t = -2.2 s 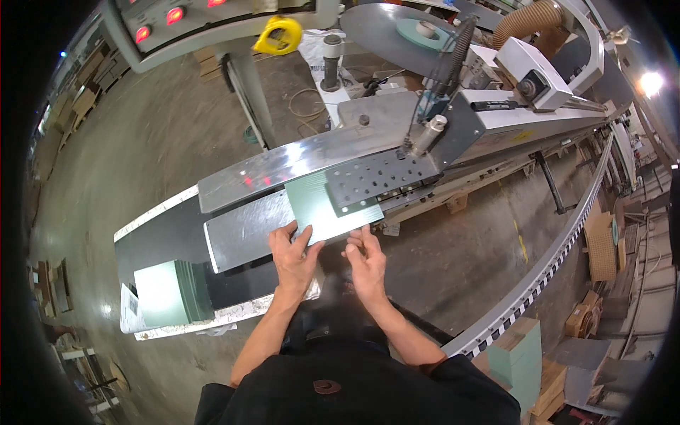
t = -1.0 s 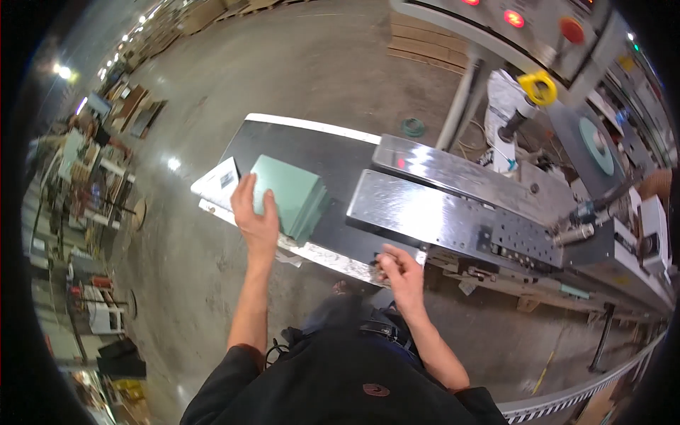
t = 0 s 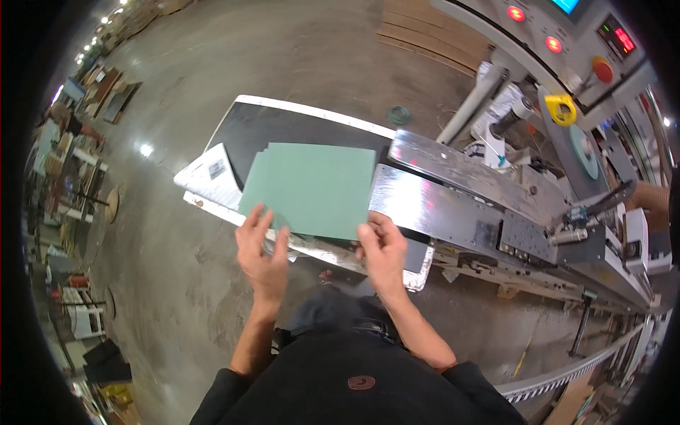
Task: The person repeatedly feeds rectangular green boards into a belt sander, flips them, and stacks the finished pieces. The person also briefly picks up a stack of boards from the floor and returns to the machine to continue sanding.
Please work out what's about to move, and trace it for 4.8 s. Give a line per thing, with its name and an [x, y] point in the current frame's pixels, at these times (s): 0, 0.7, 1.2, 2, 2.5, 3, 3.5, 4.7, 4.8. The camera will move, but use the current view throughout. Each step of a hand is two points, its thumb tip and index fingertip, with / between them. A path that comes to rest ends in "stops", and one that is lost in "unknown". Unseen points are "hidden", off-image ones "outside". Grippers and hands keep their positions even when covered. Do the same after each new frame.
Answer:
green rectangular board: [319, 190] [436, 209] [439, 213] [506, 235] [554, 272] [574, 287] [574, 287] hidden hidden
green rectangular board: [255, 186] [255, 186] [255, 186] [255, 186] [255, 186] [255, 186] [286, 189] [418, 203] [427, 205]
left hand: [289, 230]/[277, 211] [383, 227]/[384, 212] [374, 222]/[378, 205] [444, 250]/[451, 235] [506, 271]/[512, 259] [434, 250]/[440, 239] [264, 214]/[252, 203] [375, 224]/[374, 204] [374, 221]/[374, 201]
right hand: [365, 224]/[364, 217] [432, 257]/[436, 249] [398, 243]/[418, 234] [463, 265]/[479, 255] [518, 279]/[526, 273] [469, 272]/[470, 260] [319, 221]/[326, 216] [415, 252]/[415, 241] [405, 246]/[416, 234]

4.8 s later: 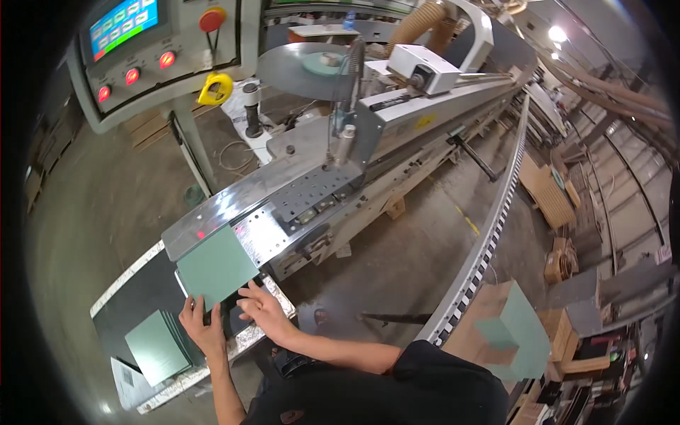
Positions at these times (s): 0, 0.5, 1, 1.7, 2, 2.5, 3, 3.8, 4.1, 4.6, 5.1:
green rectangular board: [217, 267] [215, 266] [263, 226] [355, 189] [369, 182] [369, 182] hidden hidden hidden hidden hidden
green rectangular board: [156, 347] [156, 347] [156, 347] [156, 347] [156, 347] [161, 345] [159, 344] [218, 268] [216, 268] [218, 267] [267, 235]
left hand: [215, 309]/[199, 298] [222, 307]/[207, 296] [269, 274]/[255, 260] [339, 221]/[330, 208] [289, 278]/[285, 267] [170, 375]/[158, 375] [175, 377]/[166, 378] [219, 308]/[203, 299] [213, 311]/[200, 301] [218, 310]/[205, 300] [270, 273]/[257, 261]
right hand: [245, 302]/[248, 282] [250, 301]/[253, 279] [299, 265]/[302, 243] [363, 210]/[369, 197] [324, 248]/[320, 238] [194, 348]/[196, 339] [187, 339]/[195, 348] [260, 270]/[259, 283] [251, 302]/[249, 287] [247, 301]/[249, 285] [303, 257]/[302, 245]

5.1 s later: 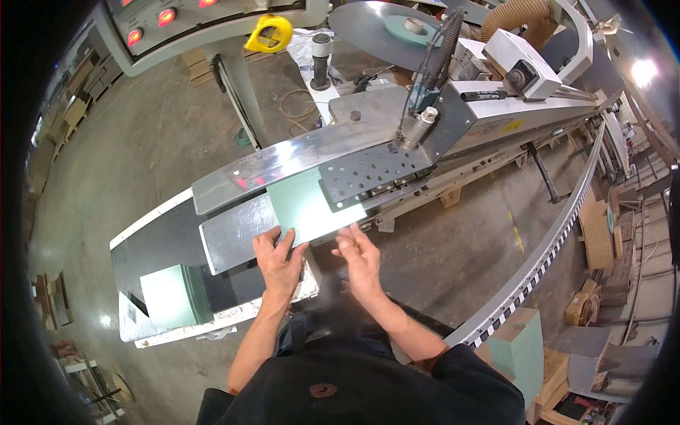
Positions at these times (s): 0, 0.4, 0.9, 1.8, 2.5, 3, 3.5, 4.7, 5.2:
green rectangular board: [310, 206] [388, 200] [440, 181] hidden hidden hidden hidden hidden hidden
green rectangular board: [167, 297] [167, 297] [167, 297] [168, 303] [237, 258] [249, 229] [254, 229] [425, 185] [459, 178]
left hand: [304, 246]/[293, 231] [371, 219]/[364, 202] [375, 245]/[373, 234] [180, 317]/[169, 319] [246, 289]/[226, 278] [245, 268]/[231, 256] [241, 268]/[229, 255] [396, 205]/[392, 190] [193, 298]/[175, 292]
right hand: [344, 238]/[347, 223] [405, 211]/[408, 197] [406, 216]/[404, 203] [206, 293]/[210, 281] [296, 263]/[297, 248] [292, 270]/[295, 252] [269, 270]/[279, 247] [422, 198]/[428, 186] [289, 281]/[282, 267]

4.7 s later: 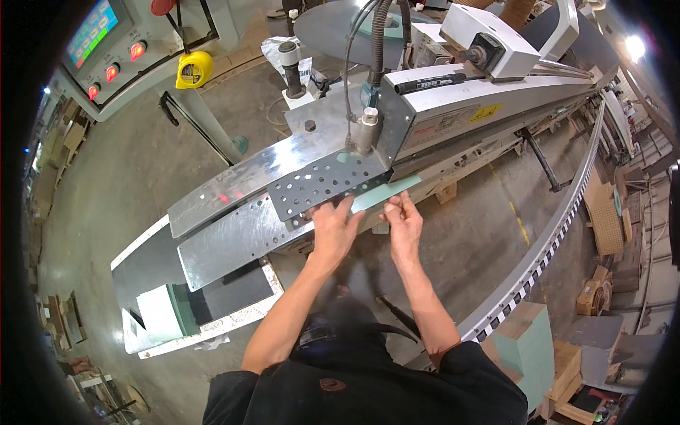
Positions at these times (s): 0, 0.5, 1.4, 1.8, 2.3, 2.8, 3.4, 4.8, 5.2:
green rectangular board: [379, 194] [414, 184] hidden hidden hidden hidden hidden hidden hidden
green rectangular board: [158, 314] [158, 314] [172, 302] [209, 257] [216, 251] [226, 245] [315, 223] hidden hidden
left hand: [358, 216]/[352, 200] [176, 314]/[160, 310] [190, 334]/[173, 329] [218, 292]/[201, 281] [212, 289]/[199, 277] [228, 283]/[216, 273] [303, 247]/[293, 232] [180, 332]/[167, 332] [185, 334]/[170, 329]
right hand: [389, 205]/[398, 191] [258, 297]/[253, 283] [212, 310]/[215, 308] [253, 264]/[255, 270] [238, 289]/[250, 265] [256, 281]/[265, 259] [340, 237]/[349, 217] [198, 316]/[208, 309] [208, 310]/[213, 309]

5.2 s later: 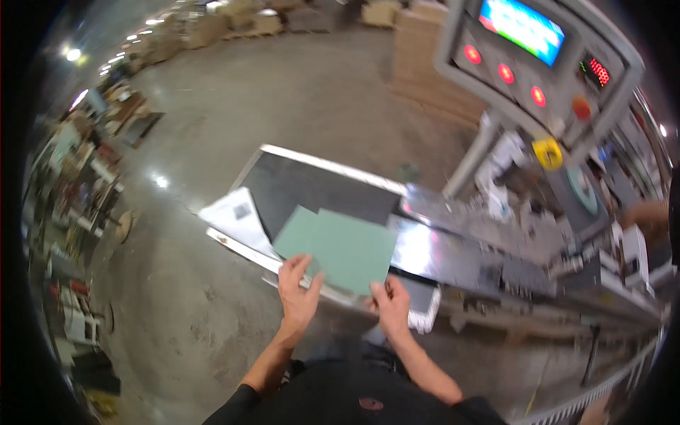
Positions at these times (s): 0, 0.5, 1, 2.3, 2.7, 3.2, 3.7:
green rectangular board: [352, 251] [425, 256] [433, 252] [497, 273] [539, 300] [567, 311] [567, 311]
left hand: [320, 277]/[309, 259] [390, 278]/[389, 257] [381, 266]/[382, 249] [443, 289]/[450, 273] [493, 304]/[498, 288] [490, 318]/[499, 310] [281, 238]/[267, 223]
right hand: [373, 282]/[372, 283] [437, 285]/[434, 283] [415, 286]/[419, 278] [474, 303]/[476, 296] [517, 312]/[516, 305] [516, 315]/[519, 308] [361, 286]/[362, 275]

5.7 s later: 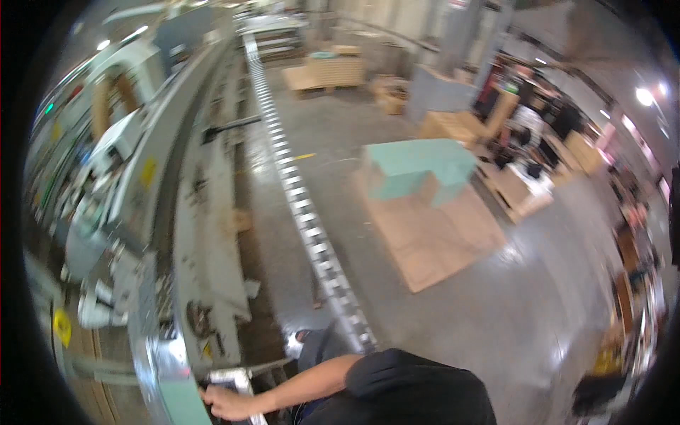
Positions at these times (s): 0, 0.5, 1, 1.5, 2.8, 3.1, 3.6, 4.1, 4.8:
green rectangular board: [184, 403] [188, 402] [174, 357] [178, 283] hidden hidden hidden hidden hidden
green rectangular board: hidden outside outside outside outside outside [202, 419] [191, 407] [187, 398]
left hand: outside outside [209, 378]/[192, 379] [193, 308]/[180, 309] outside outside outside outside [225, 421]/[210, 424]
right hand: [213, 402]/[195, 388] [221, 400]/[206, 386] [205, 346]/[196, 336] [192, 277]/[188, 270] outside outside [212, 388]/[215, 389] [227, 401]/[216, 389] [222, 394]/[216, 386]

